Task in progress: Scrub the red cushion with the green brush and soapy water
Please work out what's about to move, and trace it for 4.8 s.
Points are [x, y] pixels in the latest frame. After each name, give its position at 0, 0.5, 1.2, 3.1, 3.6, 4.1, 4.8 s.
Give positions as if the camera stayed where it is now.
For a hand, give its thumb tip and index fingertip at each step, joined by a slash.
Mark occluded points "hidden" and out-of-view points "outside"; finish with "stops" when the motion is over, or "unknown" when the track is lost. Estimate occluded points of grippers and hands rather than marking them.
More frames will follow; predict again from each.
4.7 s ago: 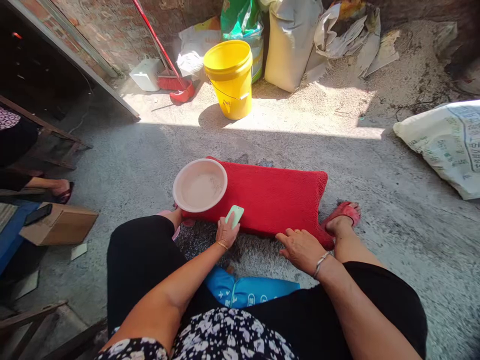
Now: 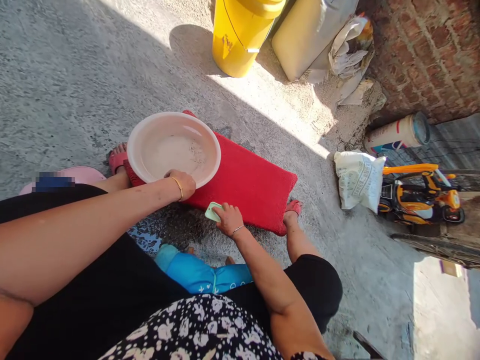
light green scrub brush: [215, 212] [242, 202] [251, 189] [266, 179] [232, 169] [282, 197] [256, 159]
right hand: [221, 223]/[218, 209] [244, 211]/[244, 200] [253, 197]/[253, 186] [261, 187]/[266, 177] [235, 178]/[237, 167] [280, 201]/[279, 194] [258, 167]/[256, 158]

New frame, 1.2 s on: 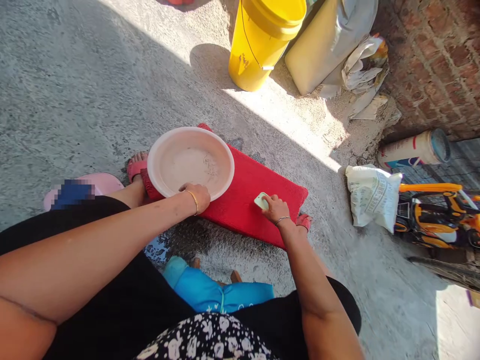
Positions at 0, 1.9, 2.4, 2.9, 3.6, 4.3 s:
light green scrub brush: [263, 202] [278, 193] [244, 182] [294, 212] [268, 171] [240, 167]
right hand: [264, 211]/[264, 200] [273, 201]/[277, 190] [247, 190]/[250, 179] [291, 216]/[290, 209] [269, 180]/[268, 171] [244, 176]/[242, 166]

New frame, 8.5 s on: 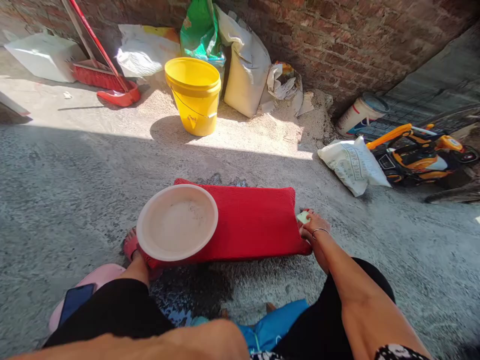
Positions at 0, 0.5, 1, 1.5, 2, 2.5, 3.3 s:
light green scrub brush: [238, 212] [226, 219] [308, 226] [219, 238] [299, 236] [216, 252] [212, 268]

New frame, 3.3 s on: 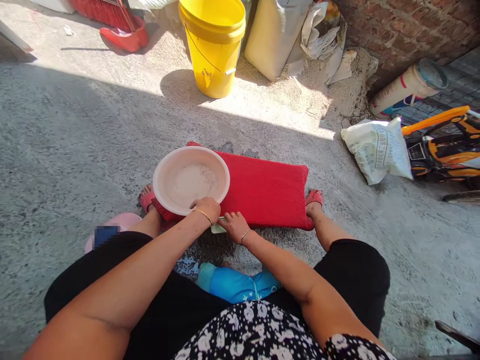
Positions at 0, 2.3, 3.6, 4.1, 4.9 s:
light green scrub brush: [219, 227] [305, 203] hidden [237, 177] [273, 172]
left hand: [213, 209]/[214, 208] [230, 205]/[231, 204] [224, 202]/[225, 199] [215, 201]/[216, 198] [217, 198]/[220, 199]
right hand: [225, 229]/[218, 222] [299, 209]/[305, 204] unknown

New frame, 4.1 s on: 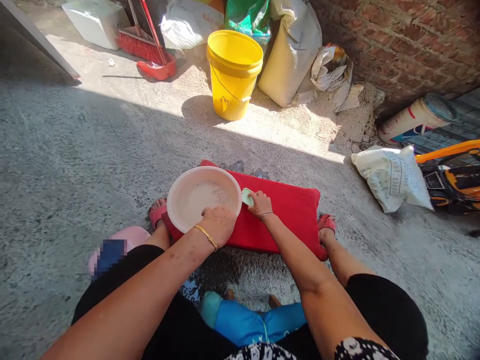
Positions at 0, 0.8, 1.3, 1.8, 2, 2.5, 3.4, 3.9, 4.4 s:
light green scrub brush: [248, 197] [285, 194] [294, 191] [248, 176] [258, 176] [308, 195] [333, 218] [250, 194] hidden
left hand: [230, 225]/[230, 221] [232, 222]/[234, 223] [237, 221]/[239, 224] [239, 223]/[239, 224] [239, 222]/[240, 224] [239, 227]/[239, 229] [239, 228]/[240, 228] [241, 226]/[242, 226] [240, 232]/[240, 232]
right hand: [250, 207]/[249, 197] [286, 202]/[287, 194] [296, 200]/[296, 192] [249, 184]/[250, 177] [259, 184]/[260, 177] [295, 199]/[300, 194] [329, 223]/[336, 221] [256, 203]/[253, 192] unknown

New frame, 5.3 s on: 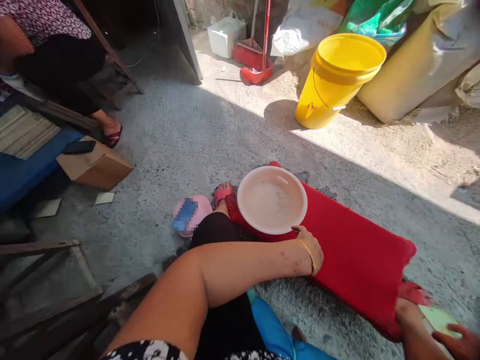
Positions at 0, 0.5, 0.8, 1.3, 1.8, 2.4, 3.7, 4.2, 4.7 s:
light green scrub brush: hidden [313, 221] [368, 266] [296, 245] [384, 301] [269, 249] [390, 299] [282, 243] hidden

